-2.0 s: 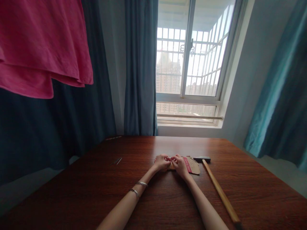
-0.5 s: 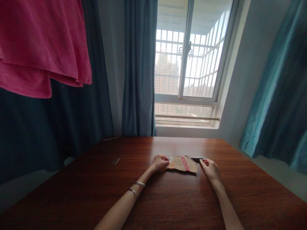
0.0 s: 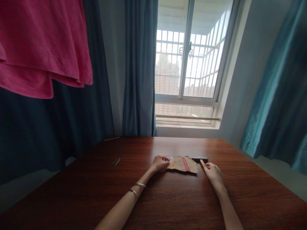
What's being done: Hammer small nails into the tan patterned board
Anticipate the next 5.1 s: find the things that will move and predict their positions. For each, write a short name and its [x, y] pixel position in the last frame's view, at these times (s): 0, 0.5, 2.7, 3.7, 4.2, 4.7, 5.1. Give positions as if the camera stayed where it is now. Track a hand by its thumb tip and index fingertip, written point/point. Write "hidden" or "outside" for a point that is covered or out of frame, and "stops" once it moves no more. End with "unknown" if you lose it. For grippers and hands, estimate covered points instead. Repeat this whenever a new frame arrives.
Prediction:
wooden-handled hammer: [210, 175] [210, 175] [184, 169] [184, 169] [183, 169] [190, 170] [199, 180]

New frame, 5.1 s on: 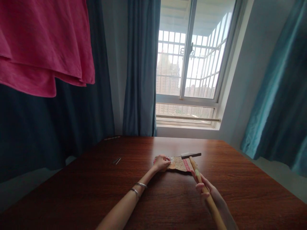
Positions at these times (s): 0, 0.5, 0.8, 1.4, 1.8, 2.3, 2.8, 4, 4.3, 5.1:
wooden-handled hammer: [200, 181] [197, 183] [193, 179] [187, 170] [184, 168] [184, 169] [183, 167] [183, 169] stops
right hand: [201, 176]/[198, 179] [196, 186]/[198, 196] unknown

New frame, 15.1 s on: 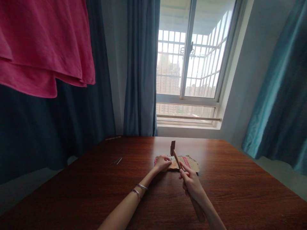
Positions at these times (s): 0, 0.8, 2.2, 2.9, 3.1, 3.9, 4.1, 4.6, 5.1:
wooden-handled hammer: [181, 171] [181, 172] [218, 181] [218, 183] stops
left hand: [171, 162]/[170, 162] [171, 162]/[171, 162] [166, 172]/[166, 156] [166, 172]/[166, 156] [163, 167]/[163, 155] [108, 161]/[108, 161] [110, 162]/[110, 163] [113, 164]/[114, 164] [111, 165]/[112, 165]
right hand: [179, 168]/[180, 162] [179, 169]/[180, 162] [218, 183]/[215, 177] [218, 186]/[217, 180] stops

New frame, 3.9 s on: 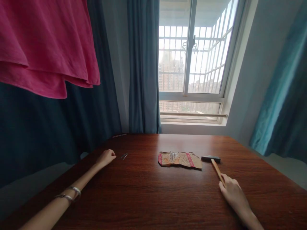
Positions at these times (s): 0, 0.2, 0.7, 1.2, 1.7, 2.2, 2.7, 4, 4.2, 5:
small metal nail: [123, 156] [123, 156] [123, 156] [121, 158] [147, 150] [172, 169] [181, 155] [176, 155] stops
left hand: [115, 156]/[115, 156] [117, 157]/[117, 158] [120, 158]/[121, 159] [118, 160]/[119, 160] [146, 154]/[146, 155] [173, 174]/[172, 176] [166, 161]/[165, 152] [174, 158]/[175, 155] [175, 157]/[175, 156] [176, 157]/[174, 160]
right hand: [222, 182]/[220, 176] [222, 182]/[220, 177] [223, 183]/[220, 176] [222, 181]/[220, 176] [188, 171]/[185, 170] [171, 172]/[170, 172] [181, 153]/[179, 153] [177, 154]/[174, 154] stops

